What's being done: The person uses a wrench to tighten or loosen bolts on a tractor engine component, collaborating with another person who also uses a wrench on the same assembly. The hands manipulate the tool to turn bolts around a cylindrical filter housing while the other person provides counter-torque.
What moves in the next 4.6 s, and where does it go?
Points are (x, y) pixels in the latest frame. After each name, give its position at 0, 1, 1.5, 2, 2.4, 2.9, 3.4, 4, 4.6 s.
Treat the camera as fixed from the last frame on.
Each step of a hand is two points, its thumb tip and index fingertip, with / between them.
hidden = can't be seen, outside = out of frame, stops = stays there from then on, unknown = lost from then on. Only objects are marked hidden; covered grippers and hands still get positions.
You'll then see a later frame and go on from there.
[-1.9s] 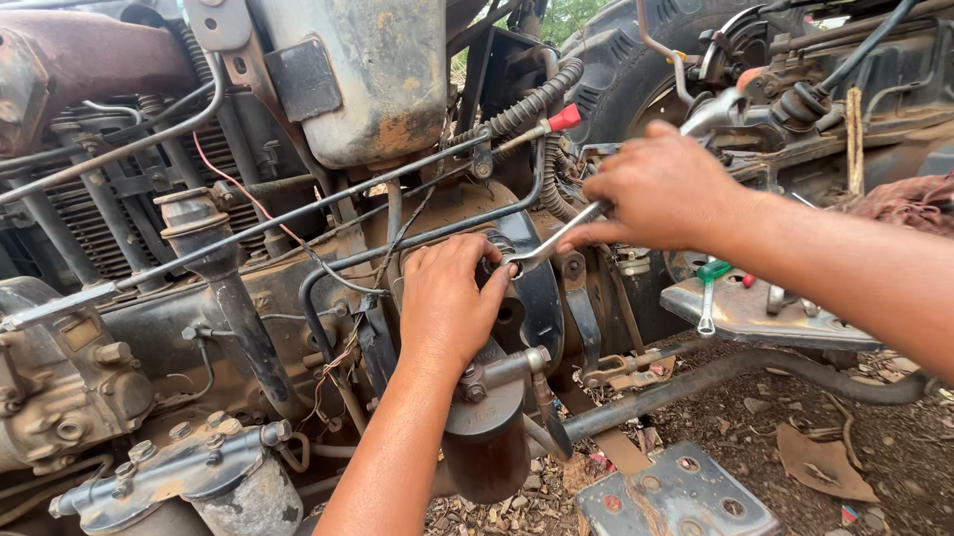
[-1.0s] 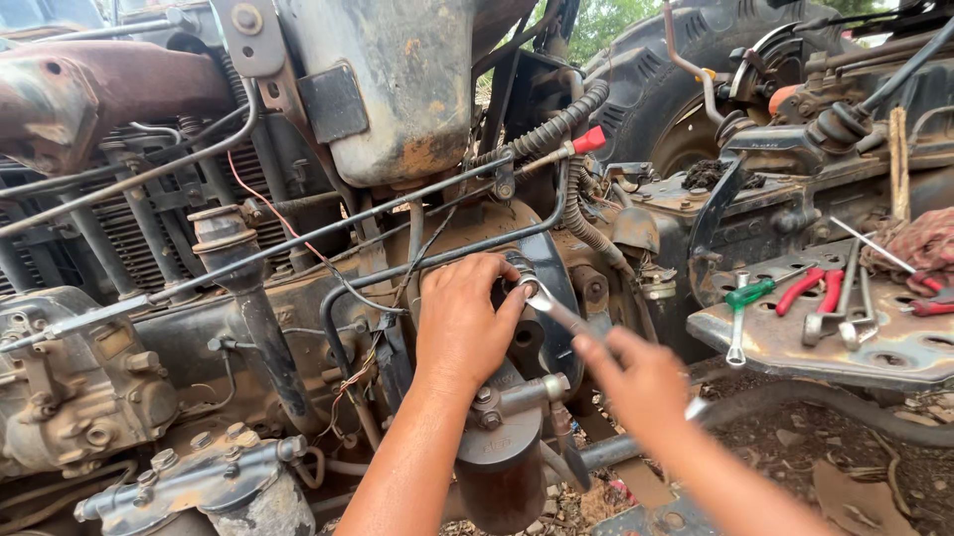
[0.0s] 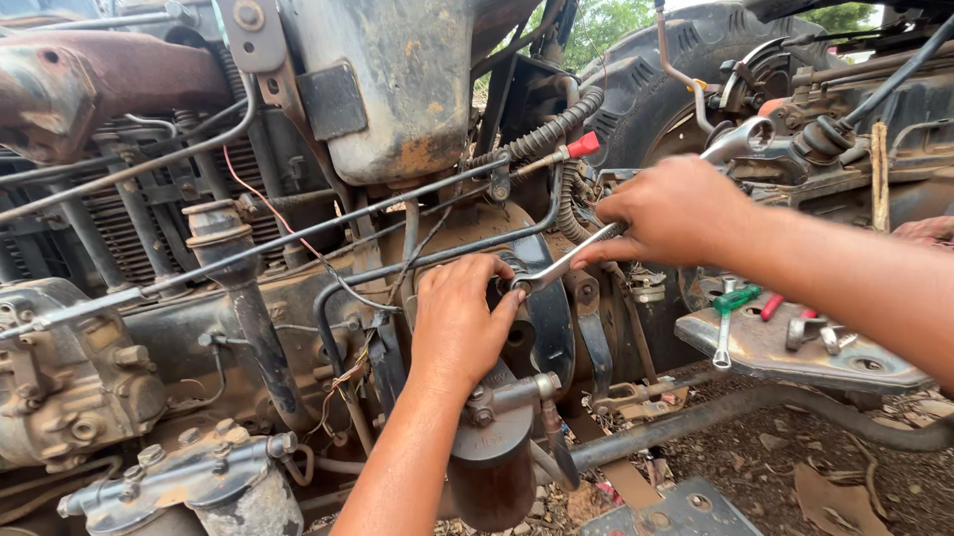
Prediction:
long silver ring wrench: (641, 214) (655, 272) (650, 268) (653, 266) (644, 272) (642, 275) (641, 276) (649, 289) (654, 293)
right hand: (586, 273)/(629, 229) (591, 287)/(648, 286) (585, 284)/(650, 284) (592, 289)/(652, 279) (606, 291)/(647, 272) (619, 281)/(643, 247) (628, 271)/(628, 227) (577, 294)/(621, 301) (577, 297)/(620, 295)

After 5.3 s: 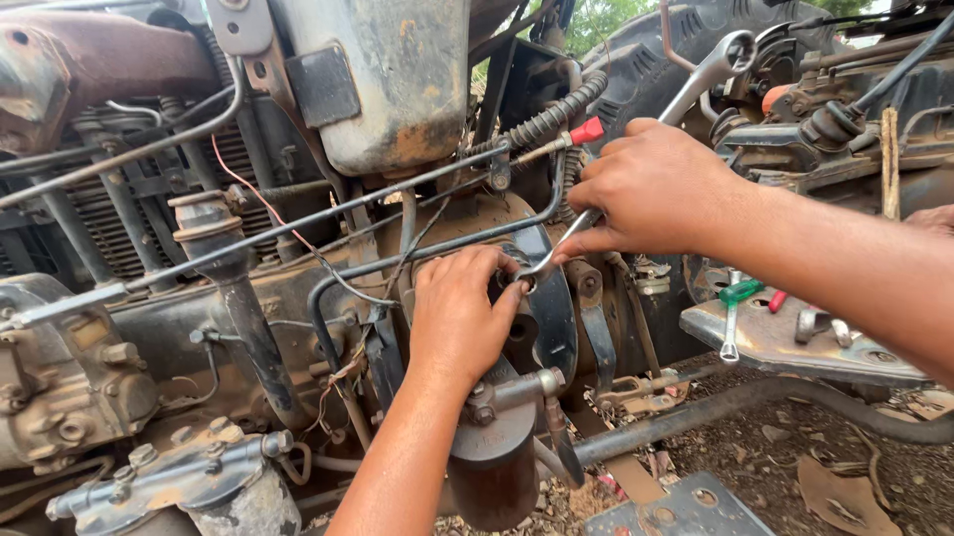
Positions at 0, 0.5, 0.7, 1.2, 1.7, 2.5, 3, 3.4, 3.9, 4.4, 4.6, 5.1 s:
long silver ring wrench: (634, 167) (635, 160) (654, 186) (616, 356) (658, 216) (637, 179) (576, 356) (669, 272) (637, 167) (607, 157) (610, 161) (621, 336)
right hand: (566, 268)/(596, 210) (577, 257)/(626, 199) (588, 262)/(638, 217) (588, 337)/(612, 371) (595, 271)/(645, 233) (625, 231)/(650, 173) (586, 360)/(589, 398) (646, 285)/(697, 280) (614, 216)/(653, 146) (600, 213)/(620, 129) (604, 216)/(625, 141) (610, 349)/(644, 372)

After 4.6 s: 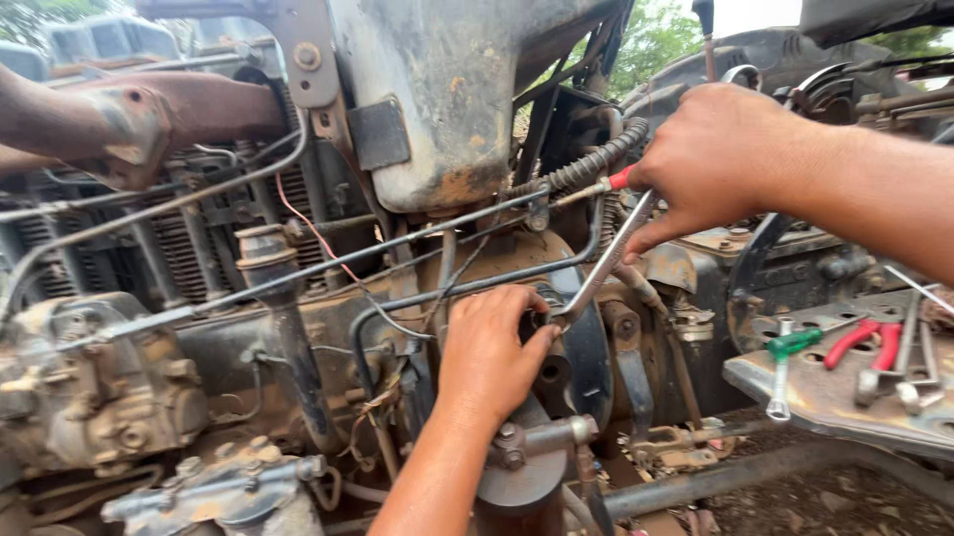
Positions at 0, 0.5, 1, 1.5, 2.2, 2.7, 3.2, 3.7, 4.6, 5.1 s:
long silver ring wrench: (645, 205) (657, 380) (647, 396) (696, 343) (668, 215) (688, 249) (632, 392) (622, 383) (694, 292) (664, 367)
right hand: (639, 260)/(661, 185) (645, 394)/(682, 420) (647, 396)/(667, 439) (672, 362)/(726, 363) (651, 267)/(693, 195) (655, 309)/(696, 239) (631, 406)/(656, 432) (596, 358)/(605, 393) (588, 332)/(638, 304) (582, 346)/(632, 370)

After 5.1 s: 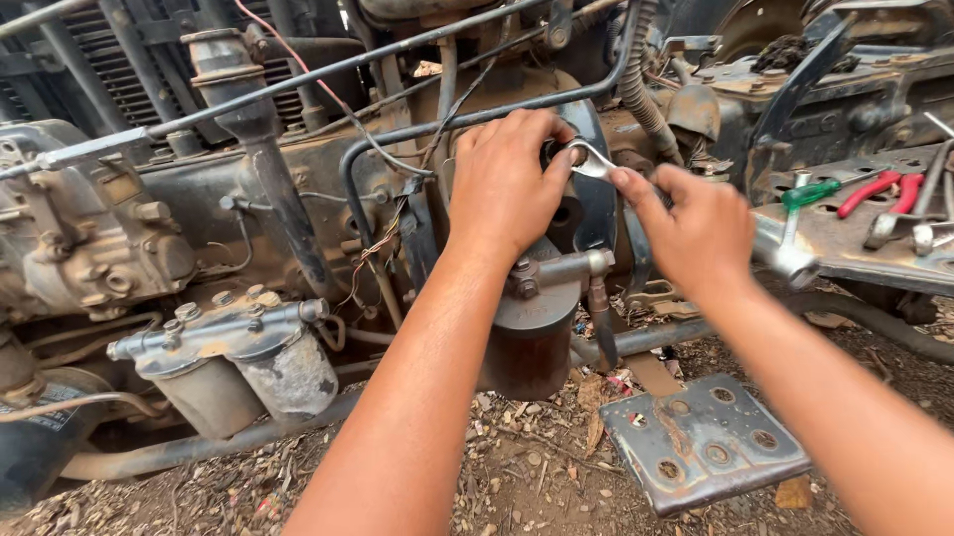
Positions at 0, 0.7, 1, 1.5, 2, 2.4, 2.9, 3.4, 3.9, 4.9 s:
long silver ring wrench: (689, 211) (738, 64) (698, 61) (706, 52) (708, 47) (686, 227) (629, 237) (750, 72) (714, 38) (619, 252)
left hand: (571, 153)/(559, 139) (575, 160)/(556, 143) (572, 163)/(553, 148) (578, 162)/(543, 154) (581, 160)/(543, 147) (577, 160)/(556, 148) (573, 155)/(557, 145) (575, 163)/(567, 143) (571, 159)/(555, 141) (572, 159)/(554, 130)
right hand: (603, 188)/(651, 218) (632, 163)/(688, 114) (619, 155)/(669, 85) (718, 83)/(772, 19) (723, 70)/(745, 17) (678, 244)/(716, 268) (636, 227)/(627, 269) (702, 131)/(763, 83) (669, 106)/(711, 42) (611, 260)/(619, 291)

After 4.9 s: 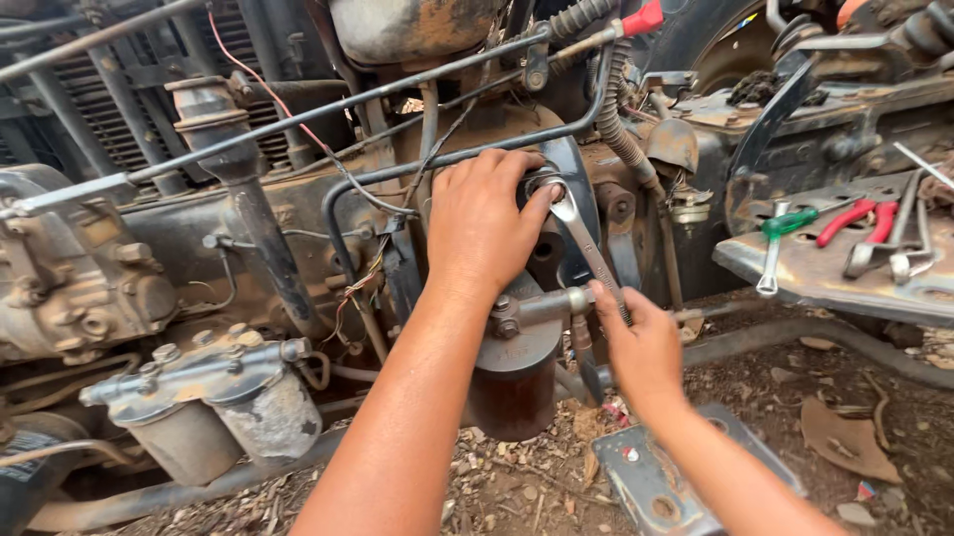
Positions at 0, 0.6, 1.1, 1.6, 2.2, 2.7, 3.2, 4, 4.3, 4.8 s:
long silver ring wrench: (605, 280) (705, 185) (709, 104) (712, 146) (624, 271) (712, 158) (705, 77) (607, 263) (630, 259) (712, 70)
left hand: (553, 192)/(534, 163) (549, 197)/(550, 175) (548, 190)/(540, 166) (550, 190)/(540, 172) (556, 189)/(548, 170) (549, 192)/(543, 170) (540, 187)/(531, 167) (534, 190)/(520, 166) (545, 191)/(531, 174) (544, 193)/(530, 173)
right hand: (597, 289)/(607, 319) (673, 207)/(724, 206) (676, 146)/(730, 98) (681, 188)/(735, 153) (635, 281)/(635, 322) (690, 187)/(737, 158) (683, 128)/(742, 77) (595, 290)/(627, 310) (621, 265)/(641, 299) (689, 129)/(740, 67)

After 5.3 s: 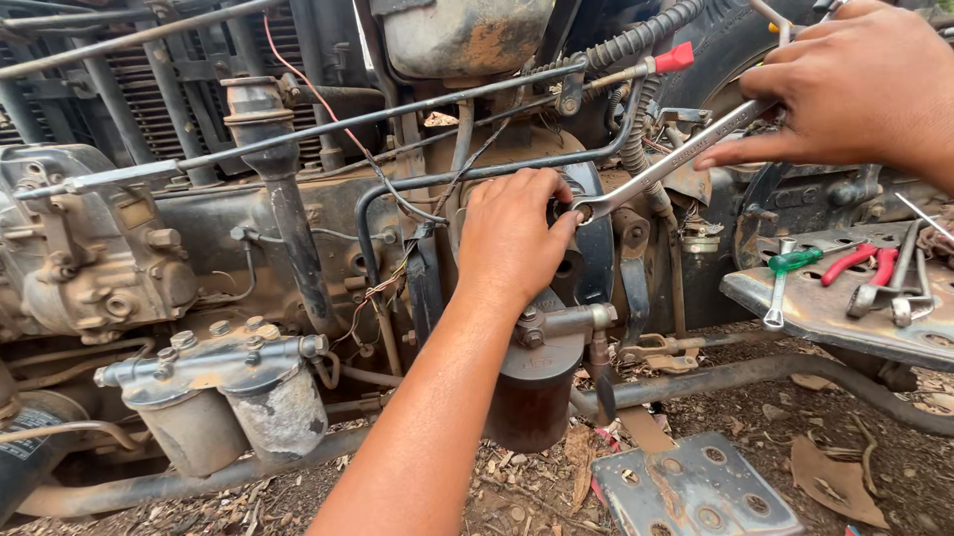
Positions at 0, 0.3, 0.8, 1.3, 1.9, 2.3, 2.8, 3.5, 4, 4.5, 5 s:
long silver ring wrench: (745, 113) (742, 124) (661, 299) (641, 270) (708, 147) (696, 161) (681, 136) (714, 219) (674, 276) (743, 133) (709, 99)
right hand: (721, 171)/(783, 109) (705, 178)/(777, 114) (647, 308)/(679, 332) (629, 246)/(629, 285) (643, 206)/(696, 148) (645, 215)/(698, 161) (670, 194)/(710, 132) (684, 242)/(755, 242) (666, 278)/(692, 311) (716, 173)/(776, 124) (697, 146)/(741, 93)

